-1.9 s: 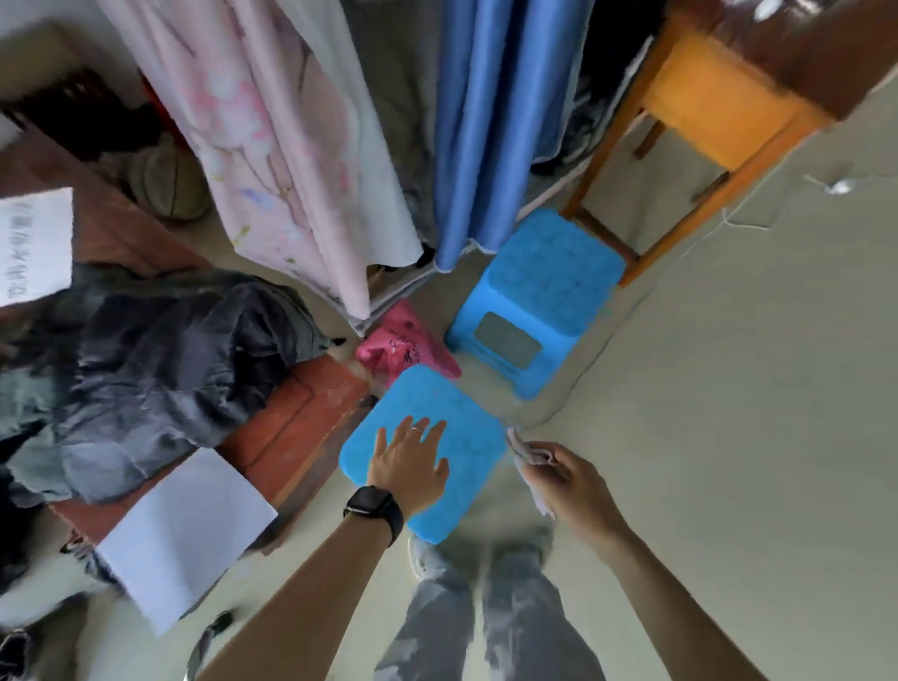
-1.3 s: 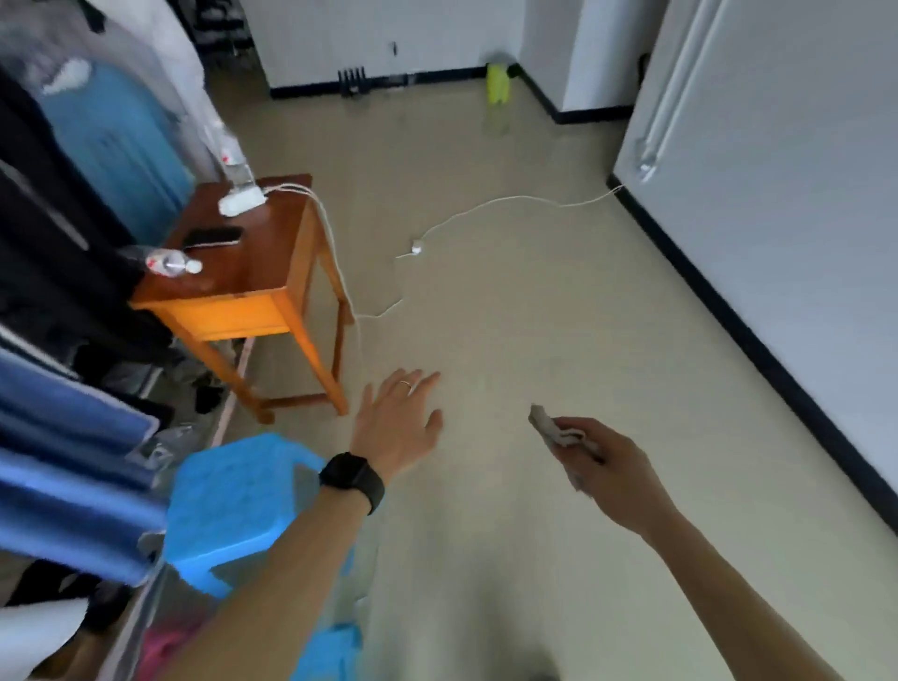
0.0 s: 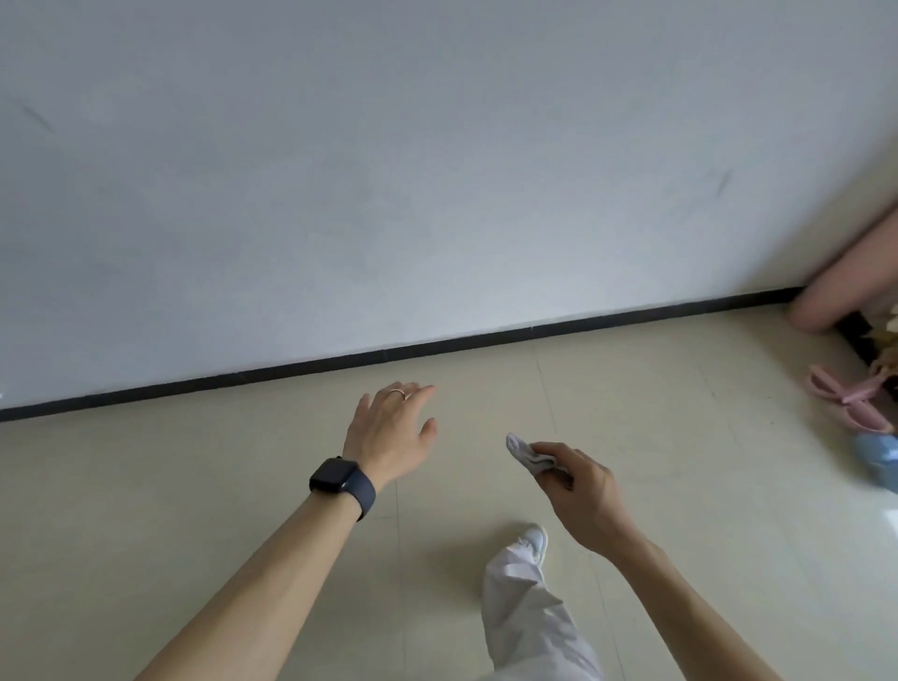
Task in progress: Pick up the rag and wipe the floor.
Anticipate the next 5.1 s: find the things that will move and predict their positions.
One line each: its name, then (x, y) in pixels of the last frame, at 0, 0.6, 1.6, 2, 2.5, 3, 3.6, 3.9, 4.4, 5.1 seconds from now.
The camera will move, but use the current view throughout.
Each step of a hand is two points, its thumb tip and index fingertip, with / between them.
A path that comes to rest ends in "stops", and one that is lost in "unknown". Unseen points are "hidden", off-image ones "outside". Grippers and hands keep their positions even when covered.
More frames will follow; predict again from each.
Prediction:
small pale lavender rag: (535, 456) (592, 373) (620, 450) (644, 449) (612, 391) (590, 368) (552, 348) (601, 339) (616, 377) (574, 441)
left hand: (431, 415)/(430, 383) (526, 333)/(532, 318) (576, 420)/(581, 409) (565, 432)/(579, 410) (567, 428)/(579, 408) (544, 394)/(530, 366) (543, 392)/(529, 366) (542, 393)/(529, 365) (542, 394)/(530, 366) (547, 441)/(549, 419)
right hand: (541, 473)/(528, 453) (592, 382)/(590, 370) (624, 457)/(623, 450) (626, 448)/(647, 448) (606, 397)/(615, 388) (588, 376)/(592, 364) (550, 356)/(550, 346) (590, 345)/(605, 338) (607, 380)/(621, 376) (567, 452)/(576, 440)

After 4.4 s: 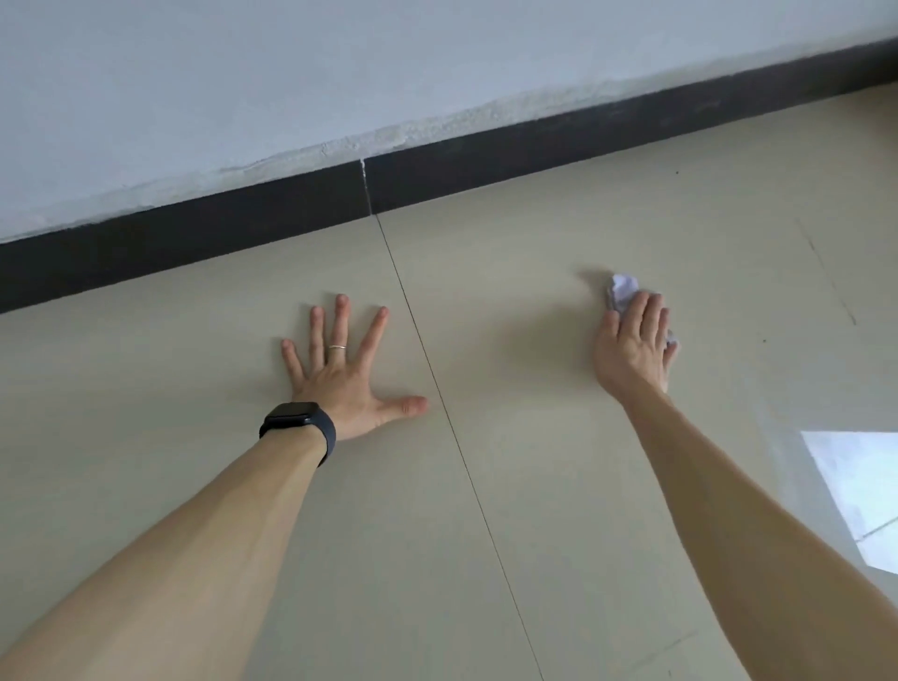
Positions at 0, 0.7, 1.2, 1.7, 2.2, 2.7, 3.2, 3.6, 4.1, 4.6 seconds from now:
small pale lavender rag: (634, 303) (545, 550) (568, 583) (604, 619) (481, 635) (457, 563) (343, 474) (202, 475) (197, 383) (249, 263)
left hand: (429, 404)/(379, 307) (460, 561)/(459, 490) (396, 603)/(406, 524) (320, 634)/(346, 555) (239, 582)/(272, 509) (102, 474)/(121, 391) (114, 469)/(124, 393) (116, 467)/(128, 391) (122, 468)/(129, 391) (124, 467)/(134, 390)
right hand: (610, 317)/(642, 297) (529, 598)/(552, 540) (537, 626)/(573, 575) (557, 642)/(614, 608) (436, 665)/(498, 620) (427, 585)/(485, 553) (339, 515)/(365, 459) (201, 523)/(211, 461) (206, 423)/(198, 371) (215, 314)/(259, 260)

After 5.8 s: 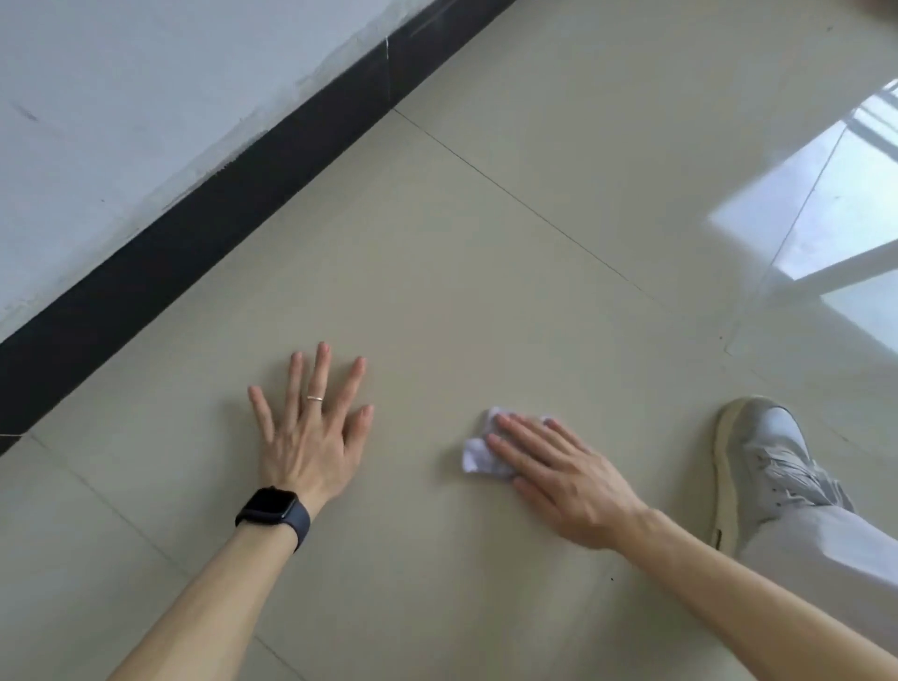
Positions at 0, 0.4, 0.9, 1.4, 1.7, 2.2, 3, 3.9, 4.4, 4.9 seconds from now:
small pale lavender rag: (495, 445) (564, 470) (468, 471) (376, 470) (414, 322) (376, 287) (173, 368) (227, 573) (272, 649) (342, 670)
left hand: (367, 412)/(353, 364) (394, 442)/(371, 387) (371, 456)/(357, 400) (331, 460)/(322, 404) (161, 528)/(114, 486) (158, 522)/(109, 483) (164, 522)/(115, 480) (163, 522)/(114, 479) (159, 523)/(110, 482) (284, 580)/(261, 524)
right hand: (517, 473)/(495, 430) (556, 518)/(566, 465) (461, 519)/(466, 460) (381, 519)/(369, 462) (409, 354)/(425, 314) (369, 316)/(388, 280) (212, 365)/(167, 343) (282, 560)/(210, 574) (329, 628)/(251, 644) outside/(335, 663)

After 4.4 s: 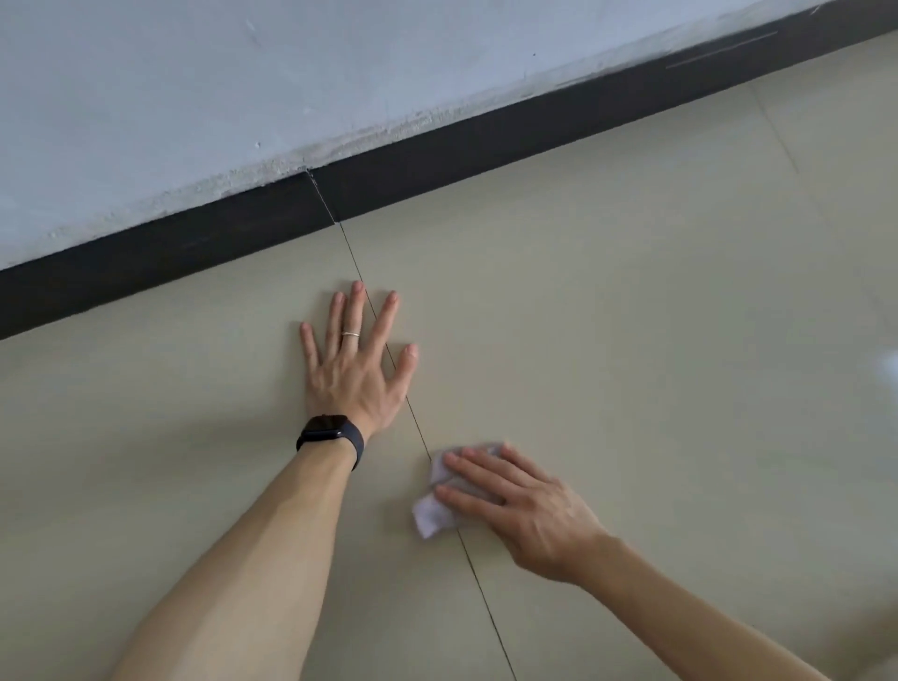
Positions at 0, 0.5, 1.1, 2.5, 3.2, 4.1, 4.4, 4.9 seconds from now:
small pale lavender rag: (450, 493) (496, 544) (543, 624) (542, 388) (366, 345) (441, 264) (424, 595) (435, 651)
left hand: (405, 347)/(387, 294) (477, 447)/(478, 394) (481, 467)/(477, 409) (292, 440)/(263, 392) stops
right hand: (494, 506)/(443, 479) (526, 586)/(497, 535) outside/(546, 617) (546, 429)/(557, 382) (391, 379)/(377, 327) (469, 306)/(444, 252) (488, 646)/(416, 586) outside/(434, 641)

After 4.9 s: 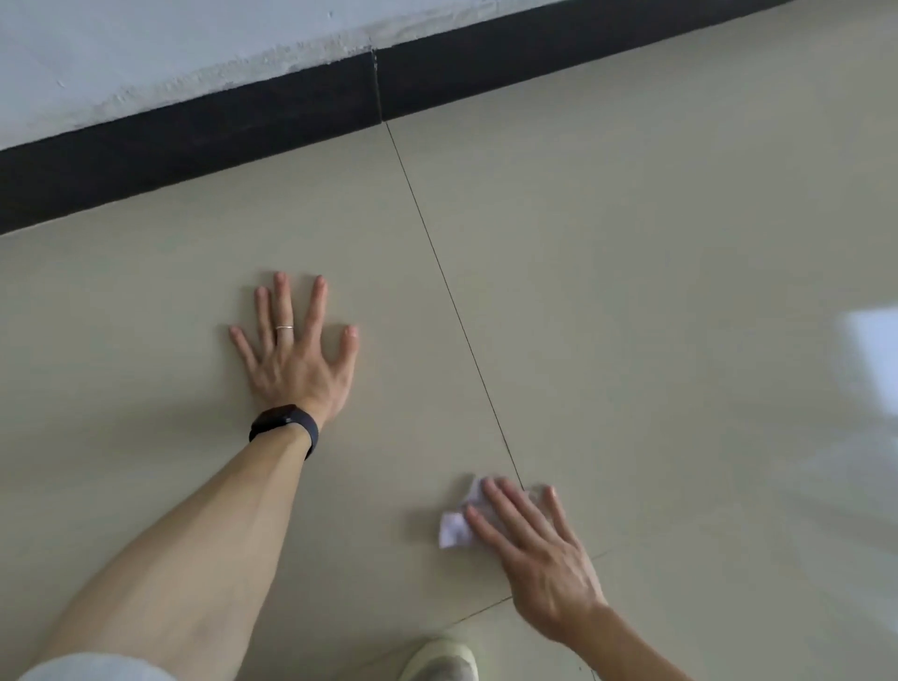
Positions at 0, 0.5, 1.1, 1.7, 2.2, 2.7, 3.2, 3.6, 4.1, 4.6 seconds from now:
small pale lavender rag: (474, 515) (509, 355) (486, 413) (505, 401) (415, 359) (322, 357) (333, 327) (195, 333) (169, 240) (232, 334)
left hand: (348, 332)/(315, 284) (372, 393)/(360, 340) (345, 550)/(346, 480) (343, 568)/(317, 499) (240, 545)/(234, 489) (165, 452)/(157, 400) (105, 362)/(81, 308) stops
right hand: (519, 561)/(475, 505) (530, 391)/(519, 338) (510, 454)/(496, 395) (517, 442)/(516, 391) (442, 398)/(423, 345) (358, 395)/(331, 340) (356, 359)/(346, 311) (230, 351)/(197, 313) (192, 292)/(189, 236) (256, 381)/(243, 328)

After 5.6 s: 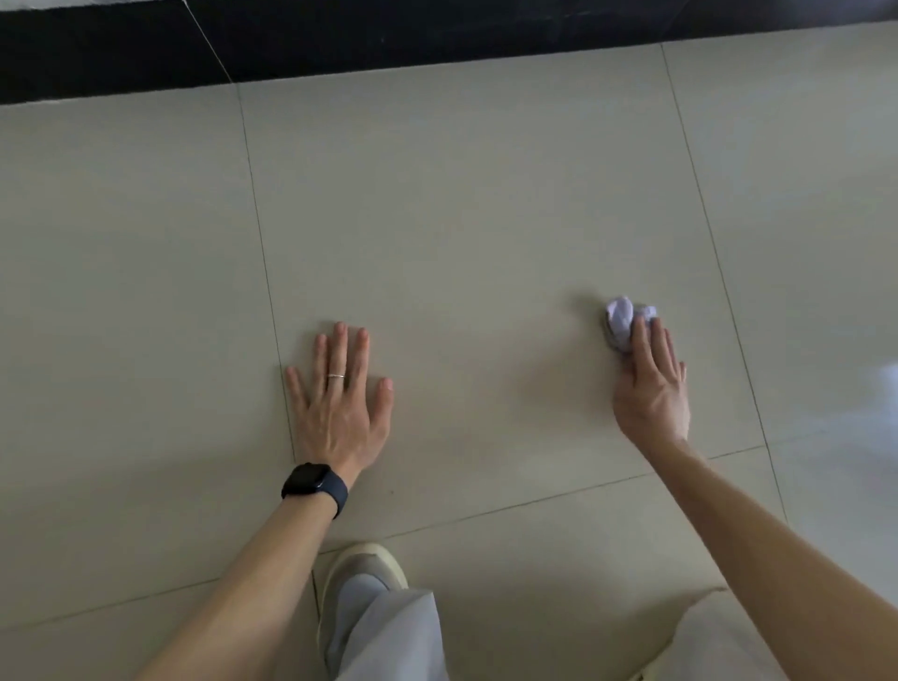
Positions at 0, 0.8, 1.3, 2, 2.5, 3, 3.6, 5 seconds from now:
small pale lavender rag: (629, 322) (471, 437) (394, 352) (368, 341) (280, 224) (273, 111) (412, 186) (368, 513)
left hand: (382, 383)/(356, 337) (380, 379)/(356, 333) (298, 336)/(277, 293) (287, 292)/(258, 247) (285, 291)/(257, 248) (290, 295)/(259, 247) (290, 298)/(262, 251) (318, 407)/(291, 347)
right hand: (633, 367)/(639, 316) (495, 488)/(484, 432) (427, 388)/(400, 338) (420, 352)/(366, 325) (329, 237)/(278, 200) (293, 152)/(292, 110) (423, 223)/(419, 178) (422, 521)/(368, 495)

